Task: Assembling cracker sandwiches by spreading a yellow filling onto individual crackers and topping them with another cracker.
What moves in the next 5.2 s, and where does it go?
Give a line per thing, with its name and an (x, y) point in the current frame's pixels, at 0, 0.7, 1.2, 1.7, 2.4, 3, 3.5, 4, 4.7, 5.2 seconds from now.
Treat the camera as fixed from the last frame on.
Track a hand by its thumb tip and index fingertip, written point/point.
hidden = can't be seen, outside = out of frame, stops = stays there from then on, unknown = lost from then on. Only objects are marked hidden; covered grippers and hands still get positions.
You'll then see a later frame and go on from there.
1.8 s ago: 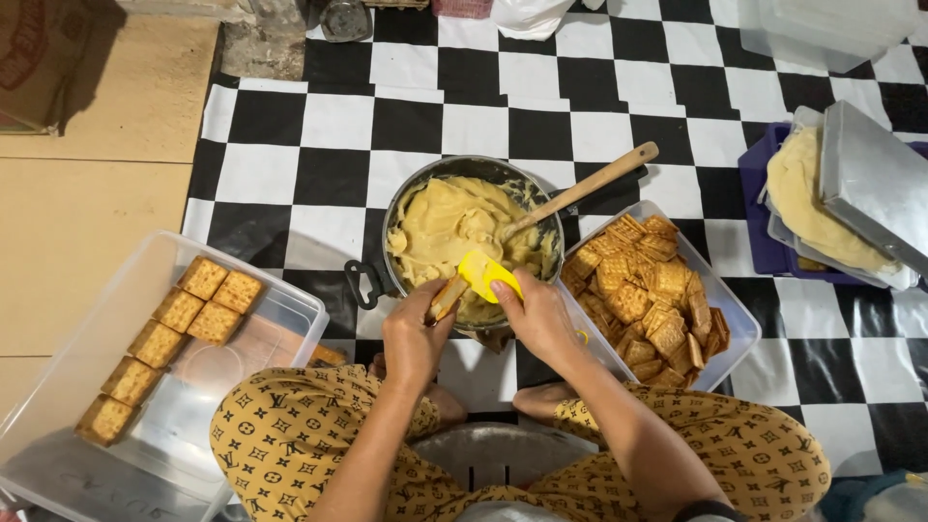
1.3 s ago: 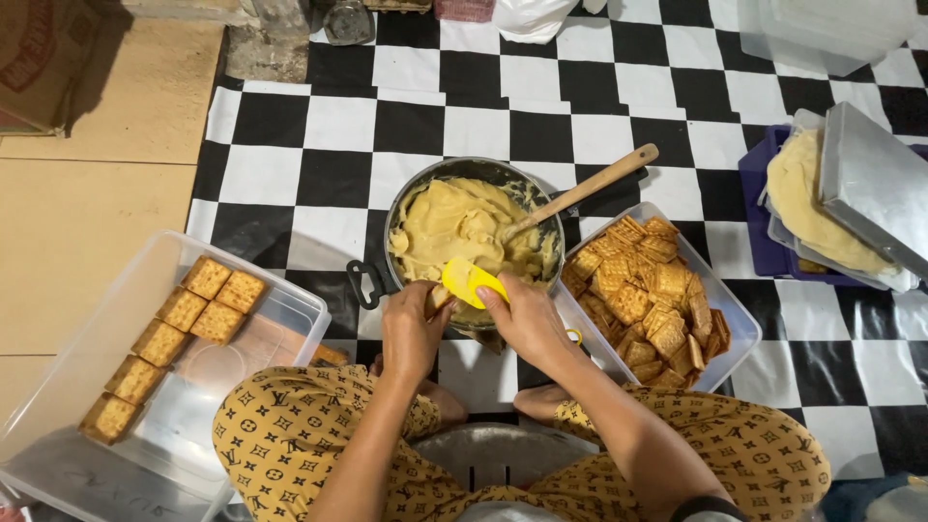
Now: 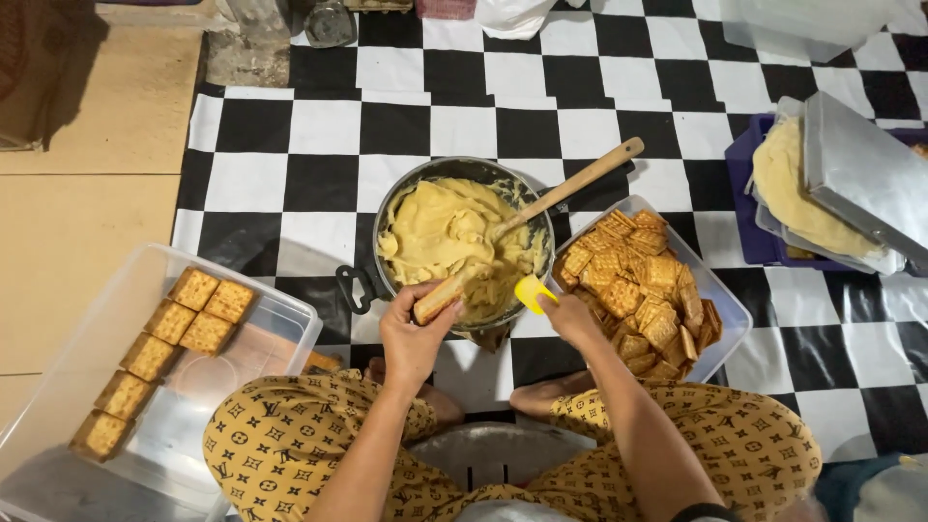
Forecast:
yellow spatula: (536, 296) (462, 306) (518, 270) (568, 296) (480, 299) (503, 277) (563, 292) (479, 302) (552, 290) (493, 297)
left hand: (460, 304)/(441, 290) (458, 308)/(441, 291) (459, 301)/(438, 290) (462, 310)/(431, 295) (461, 314)/(444, 293) (460, 313)/(447, 292) (461, 309)/(446, 290) (461, 316)/(446, 295) (450, 302)/(421, 296) (465, 312)/(445, 290)
right hand: (541, 298)/(555, 308) (467, 313)/(491, 309) (518, 273)/(535, 286) (572, 297)/(587, 314) (485, 302)/(506, 313) (505, 282)/(523, 283) (566, 292)/(579, 304) (487, 305)/(504, 305) (553, 293)/(561, 311) (489, 299)/(510, 310)

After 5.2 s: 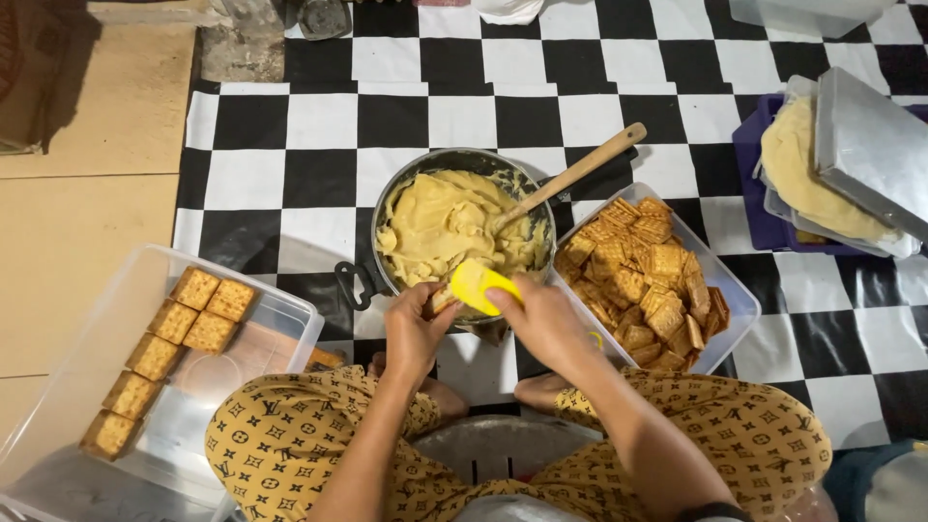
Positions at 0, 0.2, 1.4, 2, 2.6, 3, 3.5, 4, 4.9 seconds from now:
yellow spatula: (489, 291) (480, 292) (476, 295) (540, 274) (518, 283) (482, 296) (538, 267) (520, 281) (543, 264)
right hand: (484, 294)/(507, 304) (483, 294)/(504, 309) (483, 294)/(502, 308) (545, 273)/(553, 293) (516, 286)/(535, 289) (487, 298)/(507, 305) (542, 267)/(552, 284) (516, 285)/(538, 286) (544, 266)/(559, 275)

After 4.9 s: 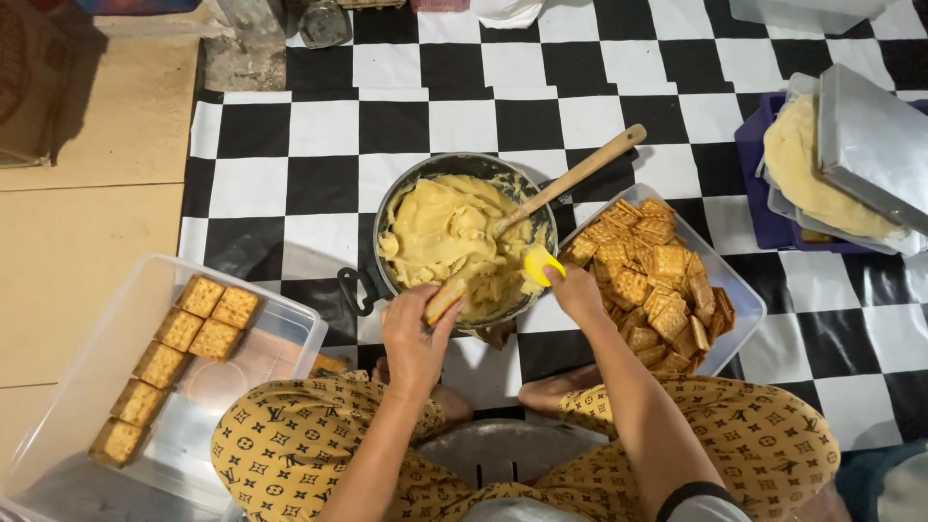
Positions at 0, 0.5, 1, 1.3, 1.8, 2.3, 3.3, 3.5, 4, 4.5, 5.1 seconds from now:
yellow spatula: (545, 267) (528, 276) (493, 292) (532, 266) (596, 293) (506, 288) (517, 285) (484, 310) (507, 284) (550, 276) (473, 314)
filled cracker sandwich: (444, 300) (453, 305) (450, 305) (454, 303) (421, 298) (433, 311) (439, 305) (433, 308) (449, 317) (425, 303) (438, 319)
left hand: (460, 303)/(440, 290) (464, 315)/(452, 292) (462, 314)/(450, 289) (471, 311)/(453, 286) (400, 290)/(414, 295) (434, 309)/(425, 291) (439, 323)/(428, 300) (443, 321)/(431, 296) (454, 327)/(442, 307) (439, 309)/(409, 288) (456, 329)/(444, 304)
right hand: (546, 268)/(561, 277) (526, 280)/(545, 287) (494, 298)/(516, 296) (534, 267)/(551, 278) (597, 292)/(621, 305) (466, 312)/(480, 281) (513, 292)/(519, 298) (488, 317)/(509, 325) (504, 288)/(526, 293) (554, 279)/(563, 299) (480, 317)/(499, 326)

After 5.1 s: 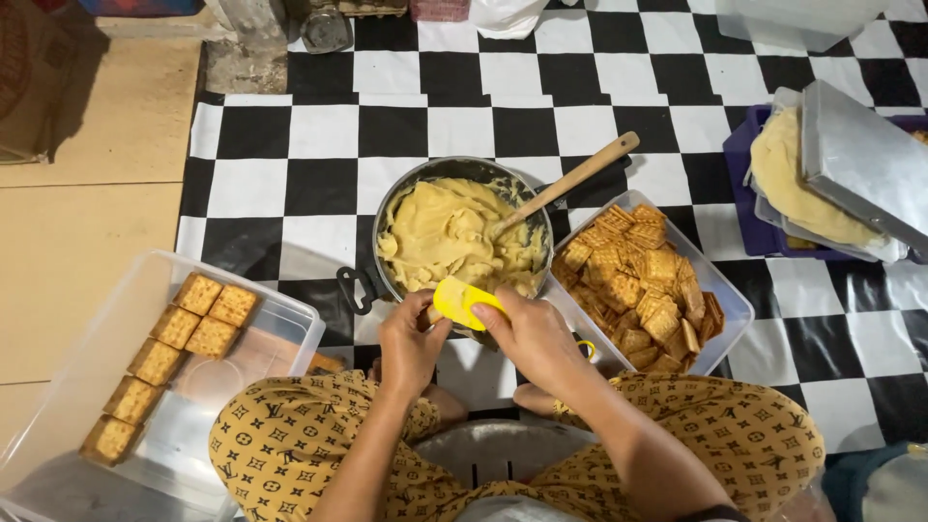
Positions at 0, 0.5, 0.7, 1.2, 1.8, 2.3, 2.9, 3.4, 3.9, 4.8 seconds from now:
yellow spatula: (470, 306) (540, 270) (537, 268) (532, 270) (527, 273) (509, 282) (479, 298) (489, 294) (481, 308) (491, 297)
filled cracker sandwich: (435, 312) (441, 297) (420, 293) (413, 300) (416, 297) (423, 295) (415, 284) (418, 286) (420, 287) (428, 286)
left hand: (453, 322)/(442, 297) (454, 302)/(431, 293) (430, 293)/(412, 282) (397, 285)/(408, 278) (435, 298)/(412, 283) (434, 298)/(419, 280) (425, 284)/(425, 284) (430, 286)/(429, 287) (433, 289)/(432, 288) (446, 293)/(441, 292)
right hand: (477, 308)/(495, 317) (544, 270)/(557, 280) (544, 269)/(549, 290) (542, 270)/(542, 294) (534, 272)/(535, 296) (514, 281)/(524, 304) (488, 301)/(495, 325) (500, 299)/(508, 327) (492, 311)/(502, 337) (504, 302)/(515, 326)

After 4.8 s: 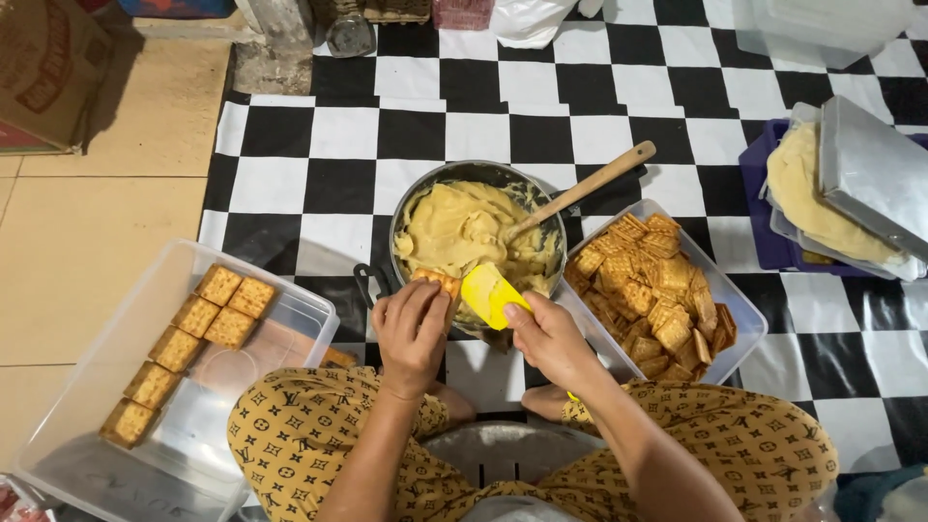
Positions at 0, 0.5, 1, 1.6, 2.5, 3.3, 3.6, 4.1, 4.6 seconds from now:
yellow spatula: (497, 300) (524, 297) (525, 300) (540, 294) (490, 310) (534, 307) (513, 322) (511, 322) (532, 310)
filled cracker sandwich: (436, 286) (422, 287) (438, 294) (450, 316) (467, 332) (469, 315) (463, 325) (466, 328) (479, 325)
left hand: (453, 293)/(449, 292) (428, 286)/(417, 277) (456, 303)/(434, 280) (435, 298)/(459, 281) (498, 343)/(478, 342) (481, 327)/(468, 296) (481, 330)/(472, 299) (483, 328)/(473, 303) (488, 332)/(479, 309)
right hand: (509, 306)/(519, 330) (535, 300)/(536, 320) (535, 306)/(533, 324) (519, 308)/(527, 305) (483, 342)/(497, 301) (539, 313)/(545, 328) (514, 332)/(533, 342) (516, 330)/(532, 338) (536, 317)/(552, 335)

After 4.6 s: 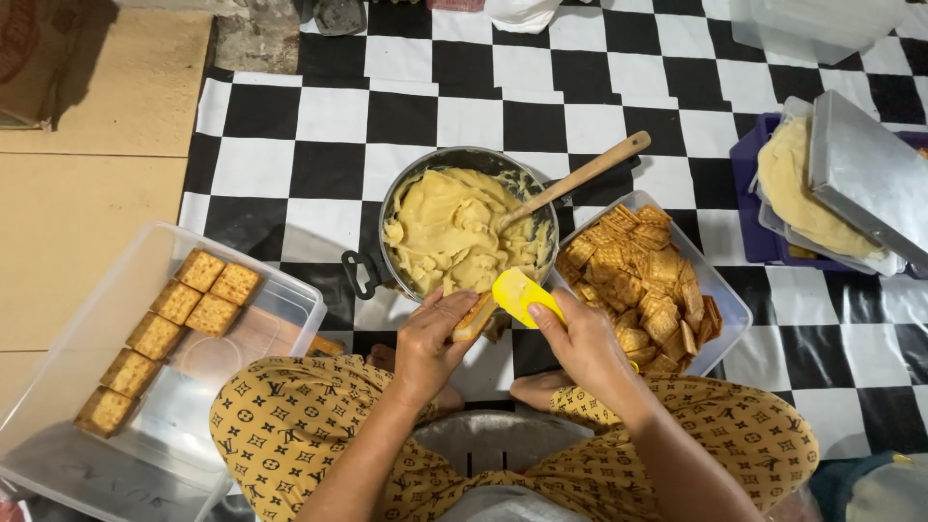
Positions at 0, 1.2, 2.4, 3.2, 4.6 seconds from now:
yellow spatula: (529, 302) (511, 307) (530, 293) (503, 321) (552, 275)
filled cracker sandwich: (476, 316) (467, 312) (321, 326) (441, 318) (195, 346)
left hand: (485, 323)/(476, 300) (476, 313)/(469, 298) (293, 330)/(312, 316) (445, 322)/(439, 307) (183, 353)/(186, 363)
right hand: (534, 310)/(548, 328) (516, 318)/(530, 326) (538, 296)/(540, 306) (505, 331)/(523, 347) (560, 287)/(581, 289)

